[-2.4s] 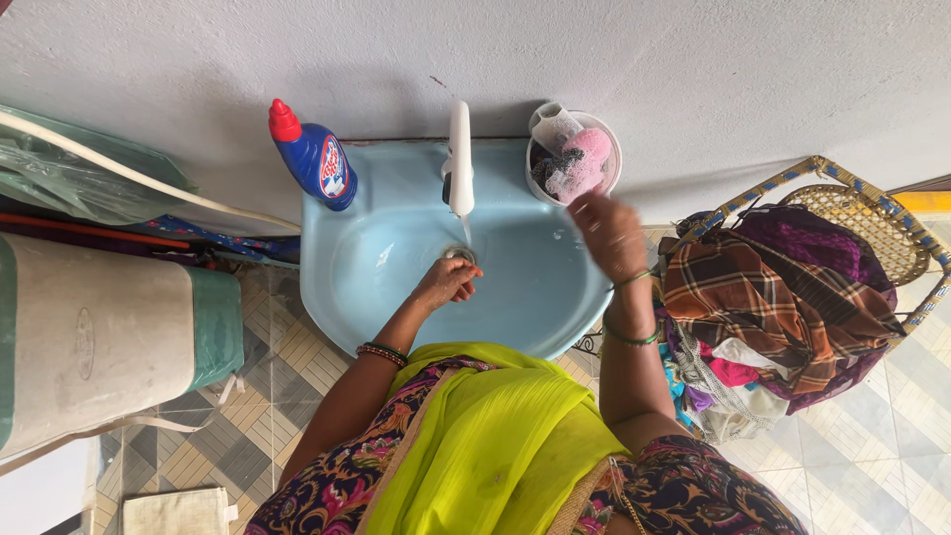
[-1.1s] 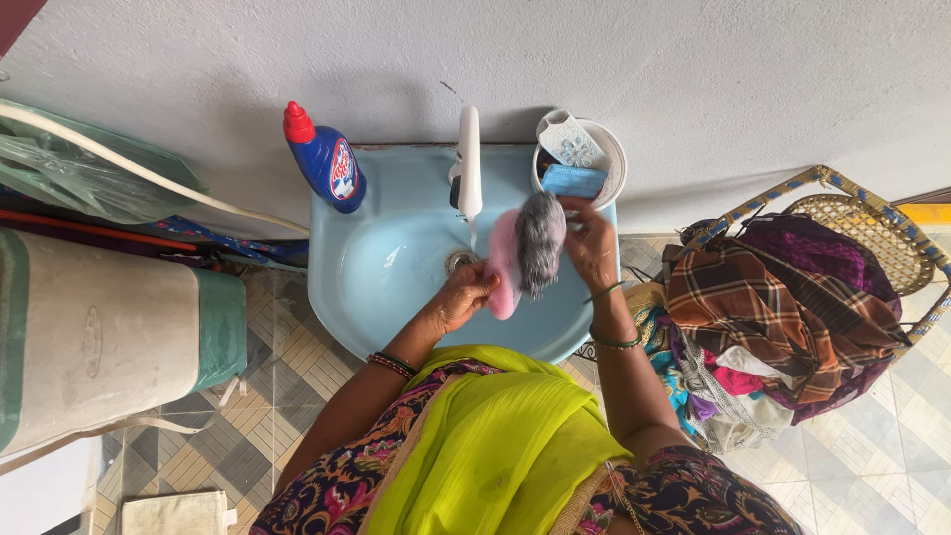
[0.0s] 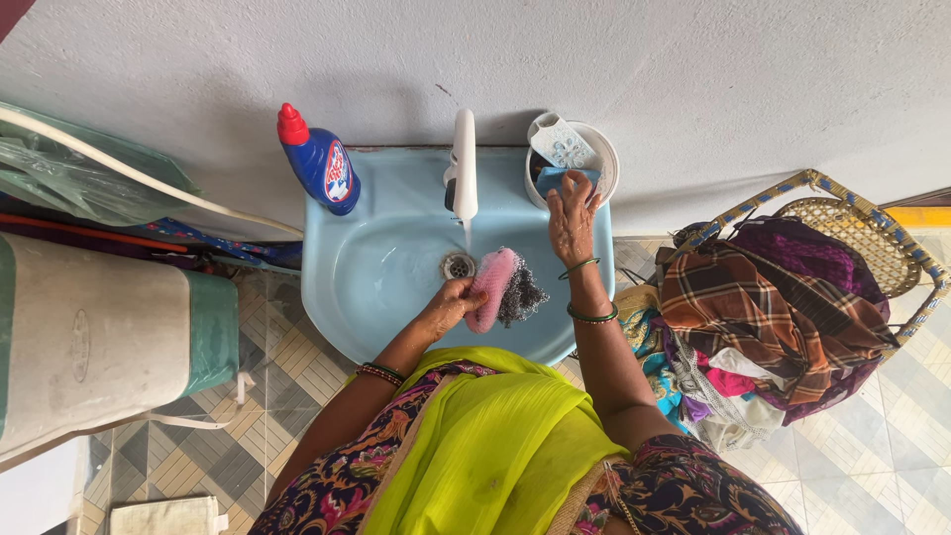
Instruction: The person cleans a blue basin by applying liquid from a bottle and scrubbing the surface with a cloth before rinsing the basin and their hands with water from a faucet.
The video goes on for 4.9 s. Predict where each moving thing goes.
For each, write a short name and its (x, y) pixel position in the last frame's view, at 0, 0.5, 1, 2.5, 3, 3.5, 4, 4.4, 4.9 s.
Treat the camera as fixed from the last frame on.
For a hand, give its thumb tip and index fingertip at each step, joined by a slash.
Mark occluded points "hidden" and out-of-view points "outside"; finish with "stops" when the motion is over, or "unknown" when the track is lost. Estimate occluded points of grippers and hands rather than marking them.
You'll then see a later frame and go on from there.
pink mesh scrubber with steel wool: (504, 290) (504, 290) (505, 288) (574, 169) stops
dark faucet handle: (450, 193) (450, 193) (450, 193) (450, 193) (450, 193) (454, 188) (449, 196) (449, 195) (475, 195)
left hand: (488, 295)/(492, 290) (489, 294)/(493, 289) (489, 293)/(495, 288) (466, 226)/(542, 230) (363, 267)/(393, 254) (360, 274)/(387, 261) (362, 273)/(388, 260) (359, 270)/(389, 257) (356, 266)/(403, 236)
right hand: (552, 193)/(565, 176) (555, 196)/(549, 177) (554, 195)/(567, 175) (534, 317)/(530, 294) (475, 206)/(490, 206) (443, 203)/(474, 194) (457, 198)/(458, 203) (468, 198)/(460, 214) (391, 309)/(392, 243)

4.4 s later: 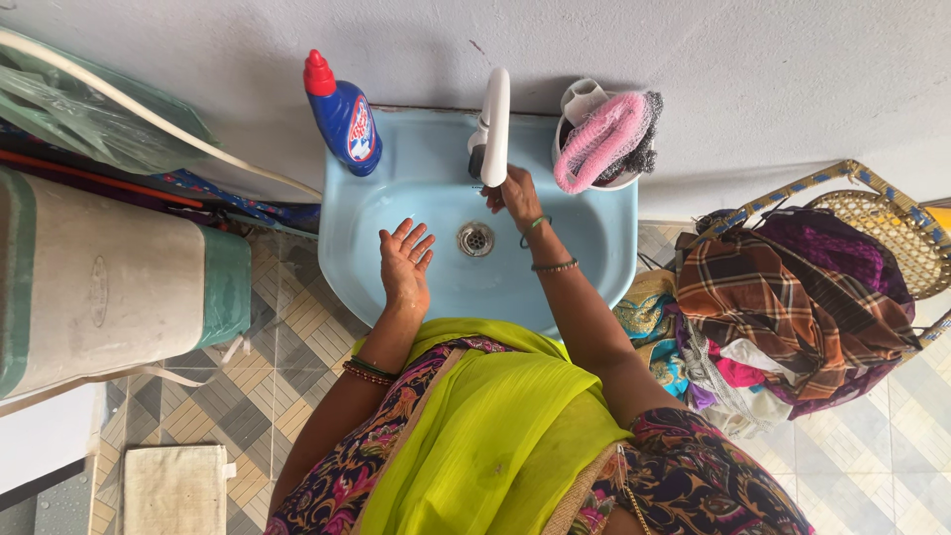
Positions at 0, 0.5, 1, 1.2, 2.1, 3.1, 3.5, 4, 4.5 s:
dark faucet handle: (477, 160) (504, 162) stops
left hand: (382, 231)/(412, 220) (379, 227)/(429, 200) (444, 222)/(475, 207) (427, 210)/(481, 197) (462, 216)/(508, 214) (434, 230)/(496, 211) (395, 218)/(475, 213) (394, 215)/(482, 213) (457, 239)/(453, 214)
right hand: (498, 165)/(487, 181) (414, 273)/(419, 205) (414, 254)/(431, 191) (456, 252)/(475, 191) (479, 232)/(500, 174) (427, 303)/(429, 220) (443, 317)/(467, 249) (453, 236)/(466, 187) (469, 206)/(451, 183)

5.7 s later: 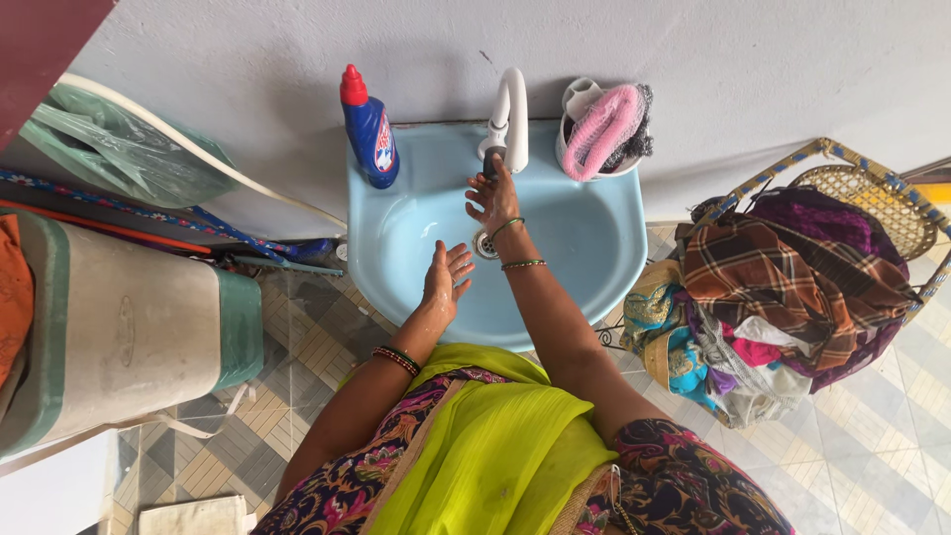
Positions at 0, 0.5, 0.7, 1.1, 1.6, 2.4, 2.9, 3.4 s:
dark faucet handle: (493, 162) (486, 164) (478, 170) (461, 183) stops
left hand: (440, 243)/(466, 247) (449, 238)/(472, 243) (478, 226)/(492, 232) (508, 207)/(513, 207) (522, 219)/(514, 230) (488, 229)/(499, 247) (441, 266)/(443, 279) (506, 208)/(518, 206)
right hand: (497, 158)/(483, 180) (485, 174)/(483, 188) (486, 156)/(483, 178) (464, 209)/(461, 222) (467, 183)/(457, 181) (457, 221)/(451, 221) (459, 251)/(452, 249) (471, 202)/(469, 223)

